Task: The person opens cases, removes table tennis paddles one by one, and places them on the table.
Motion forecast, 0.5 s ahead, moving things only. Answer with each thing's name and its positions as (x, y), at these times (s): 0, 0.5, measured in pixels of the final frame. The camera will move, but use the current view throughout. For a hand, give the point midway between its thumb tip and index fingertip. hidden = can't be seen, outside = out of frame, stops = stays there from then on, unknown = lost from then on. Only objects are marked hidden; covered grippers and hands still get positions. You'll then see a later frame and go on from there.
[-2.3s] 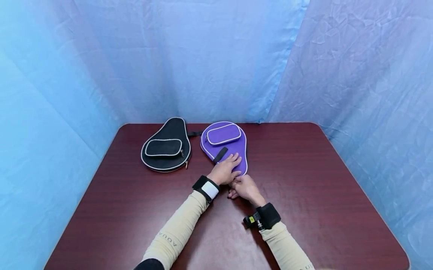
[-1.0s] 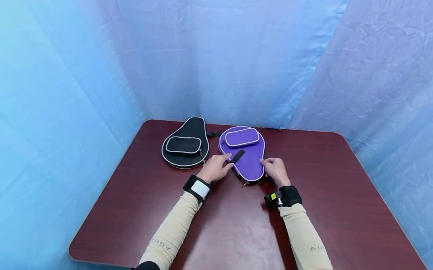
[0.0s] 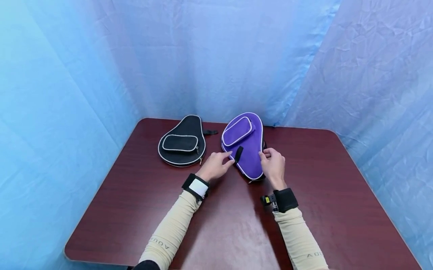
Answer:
purple paddle case: (246, 144) (233, 147)
left hand: (235, 156) (224, 146)
right hand: (262, 152) (236, 158)

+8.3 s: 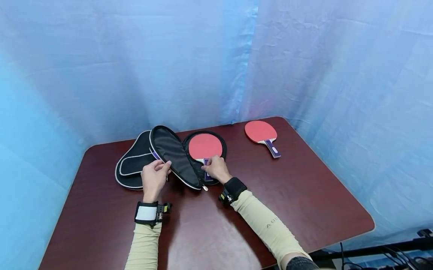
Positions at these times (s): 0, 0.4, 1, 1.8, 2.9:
red table tennis paddle: (206, 151) (206, 150) (206, 150) (207, 150) (222, 137)
right hand: (207, 169) (209, 170) (208, 169) (209, 167) (227, 149)

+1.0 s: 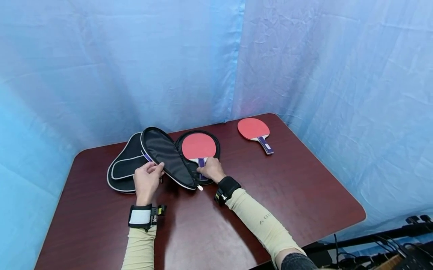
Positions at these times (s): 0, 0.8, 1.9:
red table tennis paddle: (200, 150) (201, 149) (215, 135)
right hand: (202, 169) (203, 167) (220, 148)

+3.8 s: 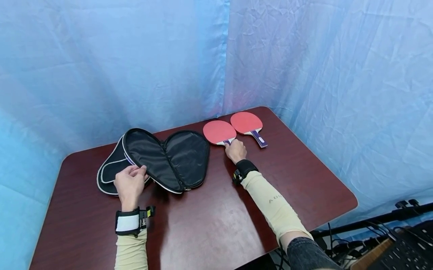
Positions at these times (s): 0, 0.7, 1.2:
left hand: (145, 165) (146, 163) (152, 159)
right hand: (229, 147) (218, 144) (164, 169)

